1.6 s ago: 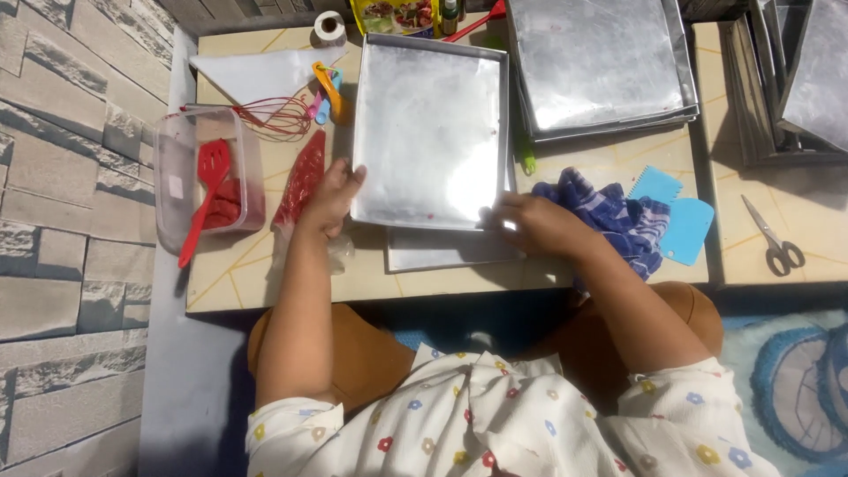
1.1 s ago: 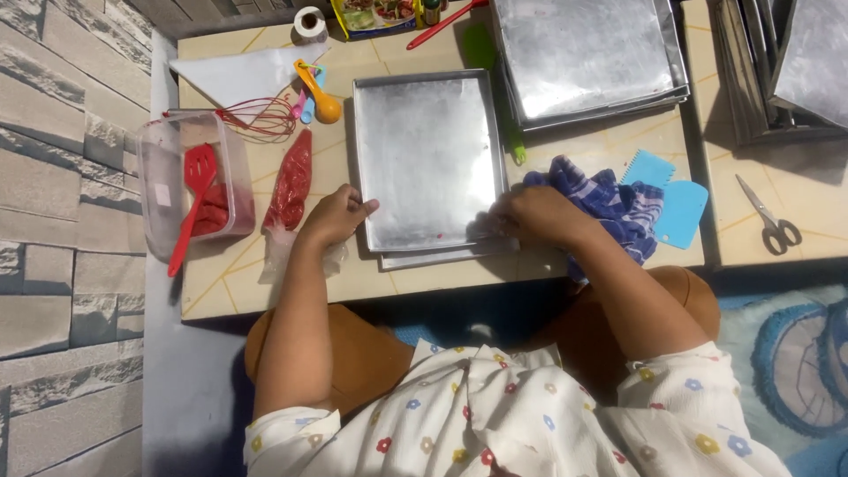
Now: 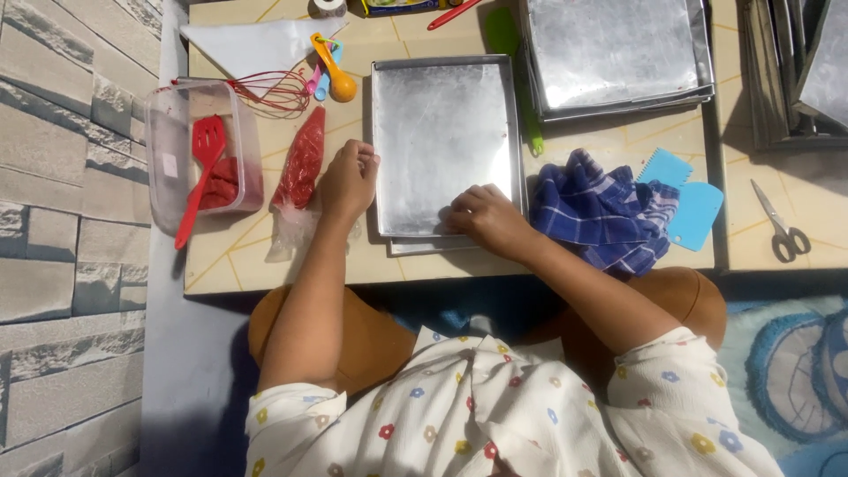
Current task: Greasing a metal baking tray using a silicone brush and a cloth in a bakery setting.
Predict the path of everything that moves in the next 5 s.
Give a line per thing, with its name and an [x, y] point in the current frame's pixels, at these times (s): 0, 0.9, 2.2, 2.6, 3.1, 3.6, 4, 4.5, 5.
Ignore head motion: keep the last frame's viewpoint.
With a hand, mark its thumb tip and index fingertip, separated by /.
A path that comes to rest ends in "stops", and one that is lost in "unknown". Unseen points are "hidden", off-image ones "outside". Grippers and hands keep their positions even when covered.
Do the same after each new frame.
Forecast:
left hand: [375, 157]/[369, 152] [378, 163]/[371, 145] [381, 166]/[373, 146] [426, 180]/[431, 160] [437, 182]/[441, 173] [194, 147]/[183, 109] [254, 128]/[257, 114] [410, 165]/[423, 155] [456, 189]/[455, 181]
right hand: [449, 227]/[452, 224] [511, 124]/[507, 130] [520, 118]/[515, 123] [485, 160]/[483, 157] [475, 190]/[471, 192] [521, 144]/[506, 134] [515, 131]/[508, 131] [498, 144]/[496, 143] [468, 199]/[453, 187]

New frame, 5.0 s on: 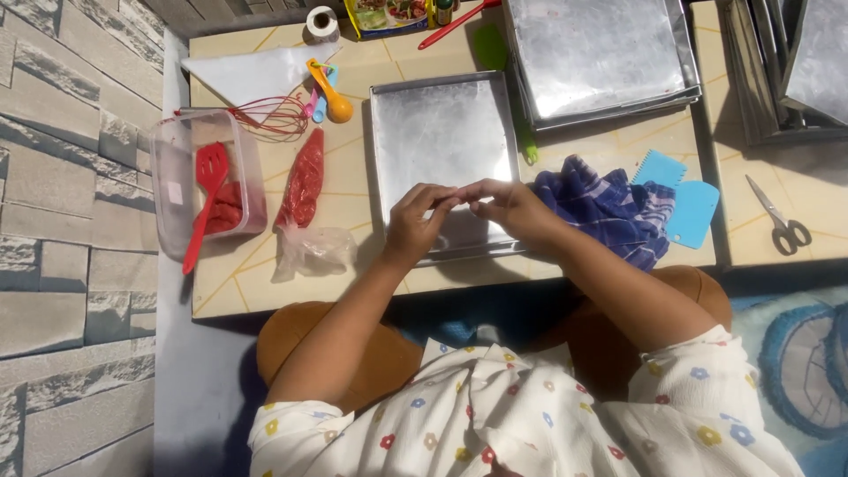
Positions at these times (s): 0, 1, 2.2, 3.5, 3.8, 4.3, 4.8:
blue plaid cloth: [606, 212] [602, 219] [439, 209] [455, 207] [462, 217] [463, 153] [461, 148]
left hand: [455, 200]/[454, 192] [238, 155]/[243, 146] [390, 229]/[382, 196] [390, 225]/[376, 193] [389, 228]/[381, 192] [388, 212]/[376, 189] [382, 174]/[377, 181]
right hand: [468, 210]/[452, 198] [557, 223]/[535, 171] [391, 195]/[365, 162] [414, 206]/[385, 188] [425, 217]/[395, 200] [445, 118]/[436, 90] [454, 108]/[464, 72]

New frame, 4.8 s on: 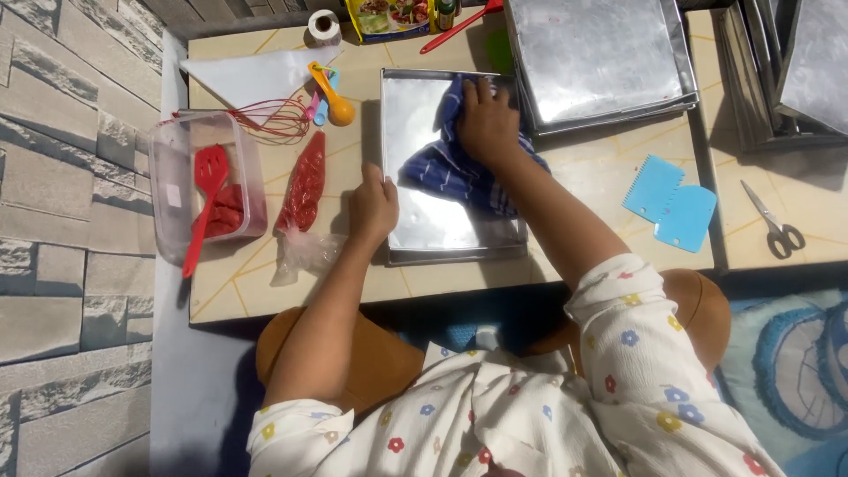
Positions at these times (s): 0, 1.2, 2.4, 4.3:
rectangular metal baking tray: [452, 162] [447, 165] [439, 160] [427, 105]
blue plaid cloth: [466, 152] [436, 266] [584, 221] [801, 209]
left hand: [387, 177]/[383, 185] [386, 179]/[379, 183] [379, 182]/[373, 185] [363, 166]/[357, 167]
right hand: [459, 112]/[469, 78] [420, 241]/[418, 215] [559, 198]/[546, 173] [751, 239]/[805, 232]

